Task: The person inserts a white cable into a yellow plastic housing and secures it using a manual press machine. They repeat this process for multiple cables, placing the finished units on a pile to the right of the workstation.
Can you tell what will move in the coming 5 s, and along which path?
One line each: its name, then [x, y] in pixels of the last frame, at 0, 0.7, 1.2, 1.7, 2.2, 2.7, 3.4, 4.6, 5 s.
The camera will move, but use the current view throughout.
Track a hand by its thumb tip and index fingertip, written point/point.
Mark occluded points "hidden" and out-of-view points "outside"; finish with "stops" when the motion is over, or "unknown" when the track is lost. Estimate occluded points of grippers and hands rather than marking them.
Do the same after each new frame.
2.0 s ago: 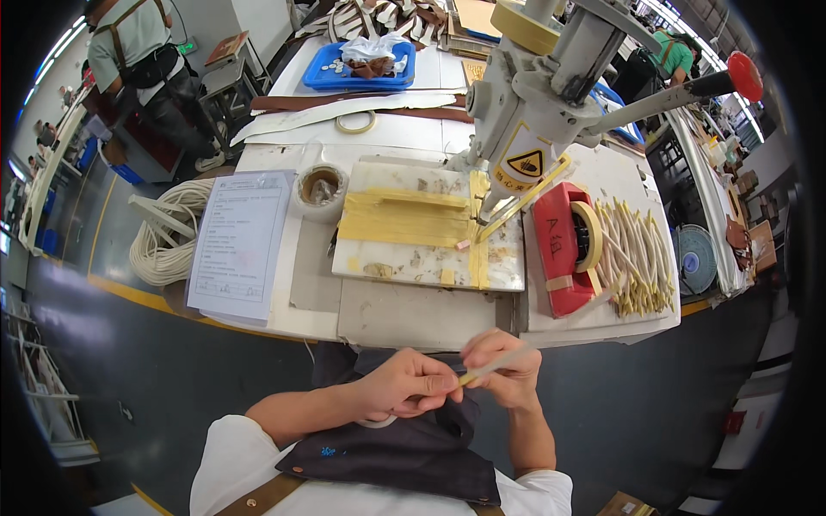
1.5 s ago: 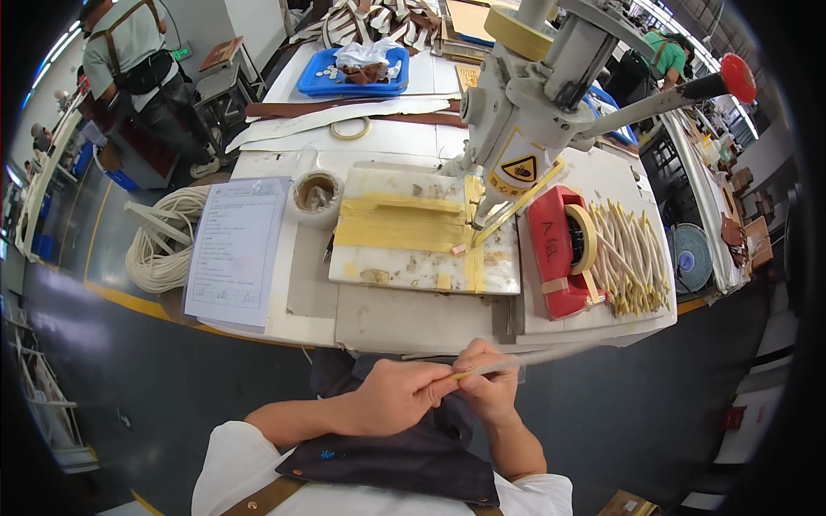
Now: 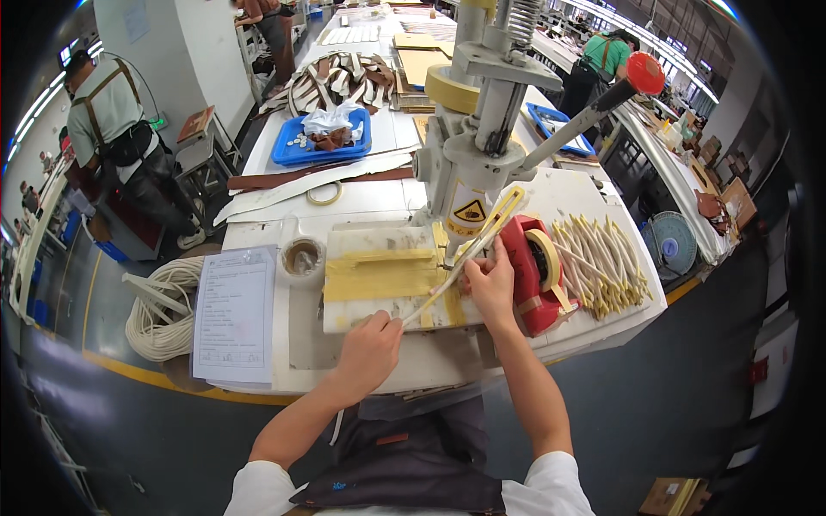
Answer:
long white cord: [426, 306] [423, 293] [432, 288] [433, 287] [438, 285] [438, 285] [439, 282] [430, 285] [397, 285]
press lever with red knob: [587, 117] [587, 117] [587, 117] [587, 117] [587, 117] [587, 117] [587, 117] [566, 219] [580, 122]
left hand: [401, 333]/[399, 329] [398, 313]/[402, 305] [411, 308]/[423, 295] [414, 306]/[424, 294] [416, 314]/[424, 298] [416, 312]/[429, 294] [417, 310]/[435, 289] [414, 305]/[425, 289] [407, 286]/[402, 281]
right hand: [469, 260]/[485, 235] [463, 261]/[470, 251] [466, 262]/[473, 249] [463, 265]/[470, 248] [461, 270]/[469, 246] [461, 275]/[468, 248] [459, 277]/[465, 246] [667, 294]/[633, 302] [636, 65]/[598, 63]

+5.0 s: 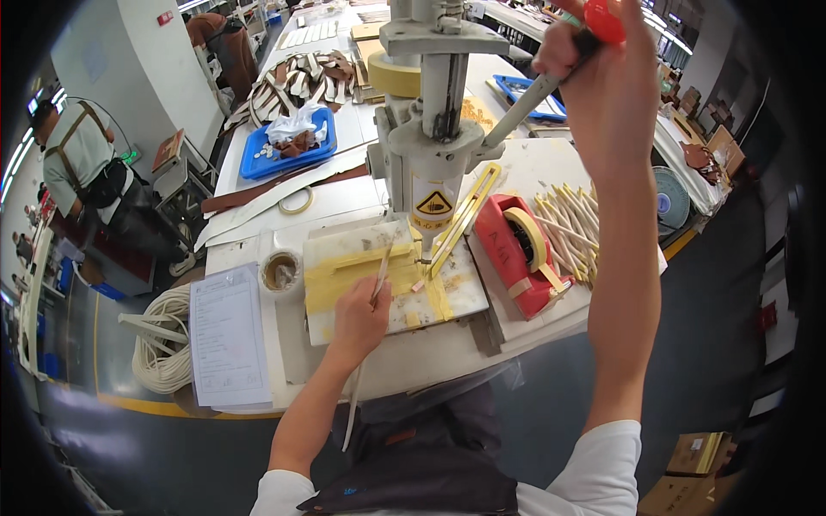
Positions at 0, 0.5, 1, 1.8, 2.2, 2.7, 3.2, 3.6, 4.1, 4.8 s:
long white cord: [378, 286] [380, 286] [377, 281] [378, 400] [396, 395] [370, 406] [316, 355] [327, 354] [345, 375] [387, 354]
short white cord with yellow tips: [462, 222] [462, 215] [463, 218] [400, 387] [425, 349] [432, 355] [386, 338] [392, 341] [414, 348] [571, 234]
left hand: [389, 287]/[384, 282] [390, 287]/[383, 289] [384, 284]/[381, 284] [402, 365]/[411, 360] [406, 377]/[418, 384] [362, 417]/[372, 415] [298, 365]/[298, 358] [308, 363]/[309, 359] [337, 384]/[340, 378] [349, 392]/[365, 390]
right hand: [596, 12]/[552, 18] [447, 272]/[433, 257] [449, 272]/[444, 264] [404, 356]/[400, 348] [436, 305]/[426, 305] [472, 305]/[460, 303] [434, 310]/[425, 307] [434, 313]/[425, 312] [462, 316]/[453, 313] [608, 237]/[610, 234]

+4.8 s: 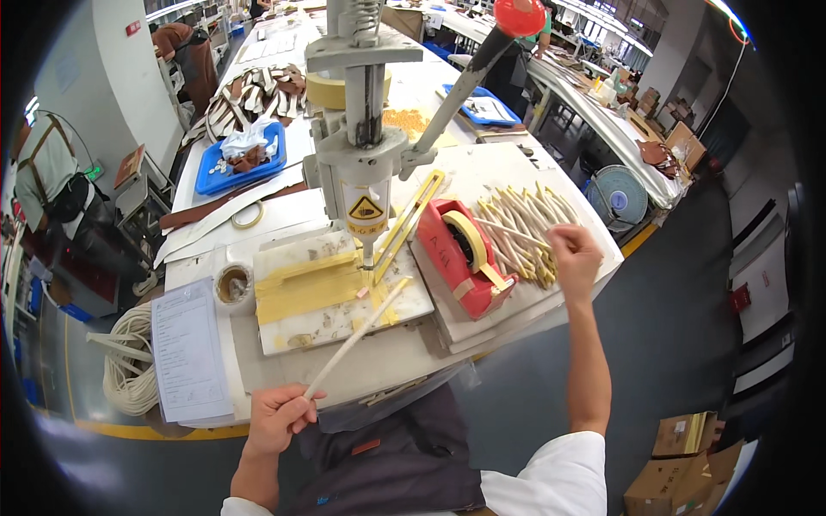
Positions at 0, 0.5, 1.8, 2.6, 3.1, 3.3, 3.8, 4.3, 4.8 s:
long white cord: [336, 360] [348, 375] [381, 379] [388, 392] [391, 403] [392, 416] [397, 400] [406, 406] [411, 406]
piece of yellow masking tape: hidden [498, 282] [526, 292] [379, 401] [381, 413] [383, 421] [391, 407] [404, 413] hidden
left hand: [302, 399]/[318, 396] [309, 414]/[322, 412] [351, 405]/[370, 397] [372, 414]/[373, 392] [378, 420]/[379, 410] [380, 407]/[383, 404] [395, 418]/[382, 409] [396, 418]/[403, 437] [402, 419]/[412, 428]
right hand: [554, 234]/[556, 231] [500, 269]/[499, 279] [537, 298]/[535, 304] [380, 409]/[397, 406] [385, 415]/[397, 405] [392, 417]/[400, 408] [406, 388]/[400, 388] [407, 393]/[405, 378] [398, 395]/[391, 362]

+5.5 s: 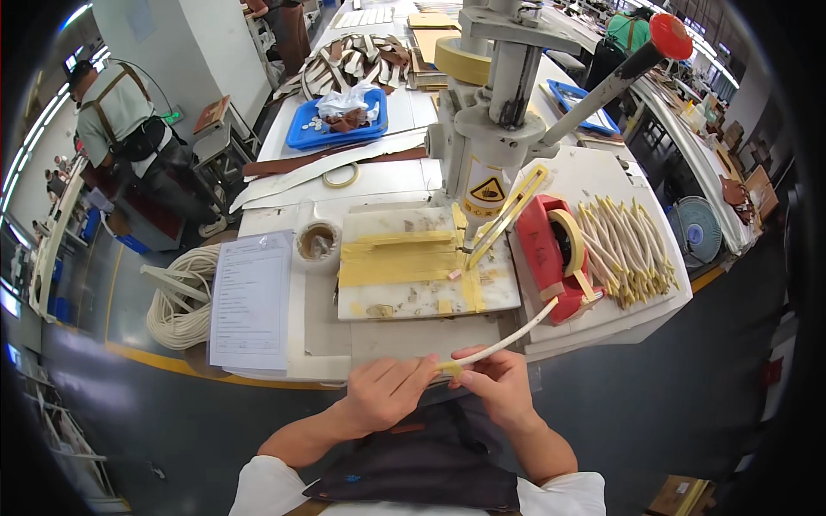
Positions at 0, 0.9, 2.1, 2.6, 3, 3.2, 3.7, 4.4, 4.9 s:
long white cord: [458, 364] [451, 371] [443, 290] [439, 278] [447, 276] [448, 274] stops
press lever with red knob: [604, 93] [604, 93] [604, 93] [604, 93] [604, 93] [604, 93] [604, 93] [604, 93] [607, 133]
left hand: [427, 372]/[431, 359] [428, 372]/[435, 398] [397, 326]/[398, 314] [408, 310]/[409, 298] [416, 303]/[425, 290] [416, 302]/[430, 285] [423, 299]/[439, 280] [427, 299]/[442, 278] [430, 294]/[442, 278]
right hand: [461, 377]/[454, 354] [442, 369]/[434, 359] [480, 257]/[491, 234] [477, 239]/[488, 230] [485, 242]/[490, 233] [487, 241]/[491, 231] [484, 240]/[487, 232] [643, 149]/[645, 116] [743, 130]/[705, 126]

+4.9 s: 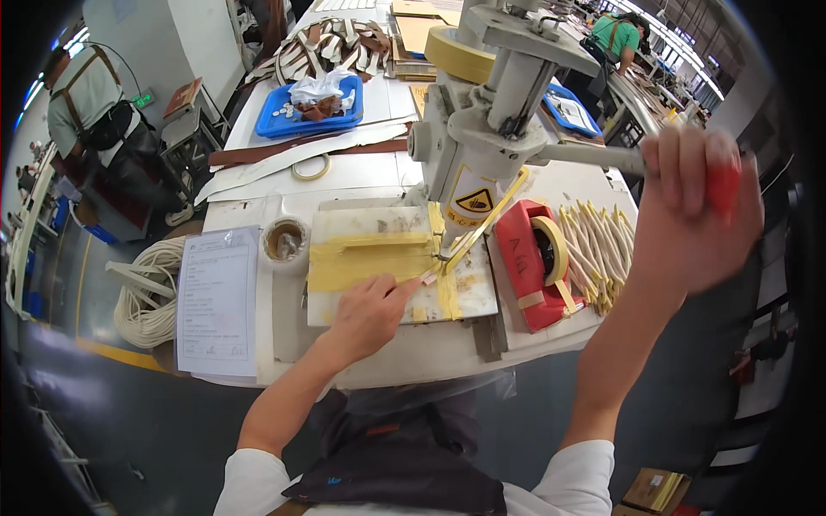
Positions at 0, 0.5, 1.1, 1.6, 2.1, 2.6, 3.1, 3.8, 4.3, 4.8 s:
long white cord: [426, 275] [417, 278] [412, 279] [411, 279] [412, 277] [413, 278] [389, 283] [341, 372] [361, 393] [375, 391]
press lever with red knob: [619, 159] [631, 181] [629, 137] [612, 119] [628, 205] [585, 244] [626, 158] [609, 106] stops
short white cord with yellow tips: hidden hidden hidden hidden hidden hidden [541, 254] [484, 225] [487, 219] [465, 251]
left hand: [402, 299]/[414, 282] [398, 299]/[407, 281] [393, 298]/[400, 280] [395, 299]/[398, 283] [399, 292]/[401, 280] [399, 294]/[400, 281] [380, 300]/[376, 287] [331, 381]/[351, 377] [354, 397]/[370, 394] [372, 401]/[382, 385]
right hand: [753, 174]/[717, 164] [740, 209]/[692, 186] [722, 87]/[670, 78] [705, 37]/[656, 41] [718, 283]/[673, 233] [632, 373]/[604, 322] [712, 134]/[656, 119] [457, 276]/[451, 257] [456, 265]/[453, 251] [467, 282]/[465, 276]

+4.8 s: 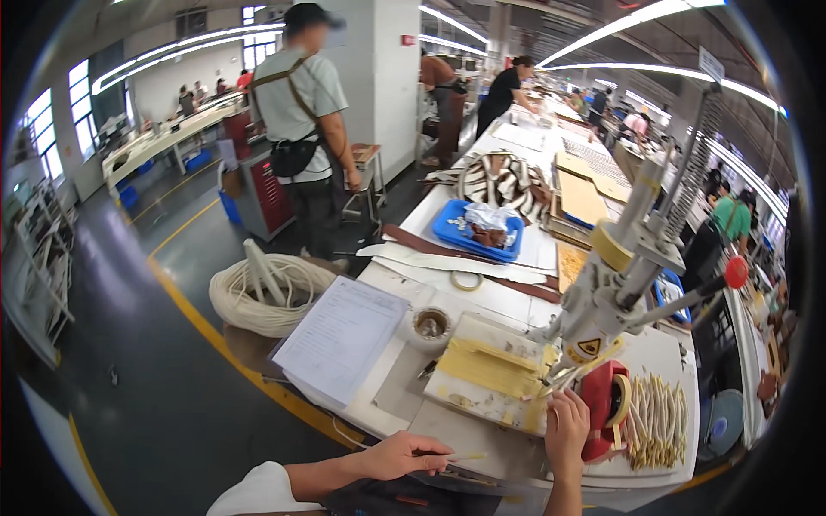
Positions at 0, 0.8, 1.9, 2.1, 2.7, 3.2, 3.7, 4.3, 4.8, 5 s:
long white cord: [448, 458] [451, 428] [467, 436] [471, 438] [475, 440] [474, 440] [488, 446] [494, 444] stops
short white cord with yellow tips: [568, 381] [501, 471] [478, 450] [488, 446] [487, 440] [486, 440] [556, 424] [566, 417] stops
left hand: [443, 462]/[454, 457] [446, 434]/[449, 419] [467, 436]/[473, 434] [466, 440]/[471, 439] [467, 445]/[469, 443] [468, 443]/[469, 440] [468, 450]/[475, 450] [476, 451]/[488, 451] stops
right hand: [552, 410]/[553, 404] [528, 458]/[530, 454] [497, 441]/[495, 434] [492, 444]/[490, 433] [488, 441]/[478, 428] [482, 441]/[478, 425] [604, 400]/[593, 388] [610, 393]/[598, 381] stops

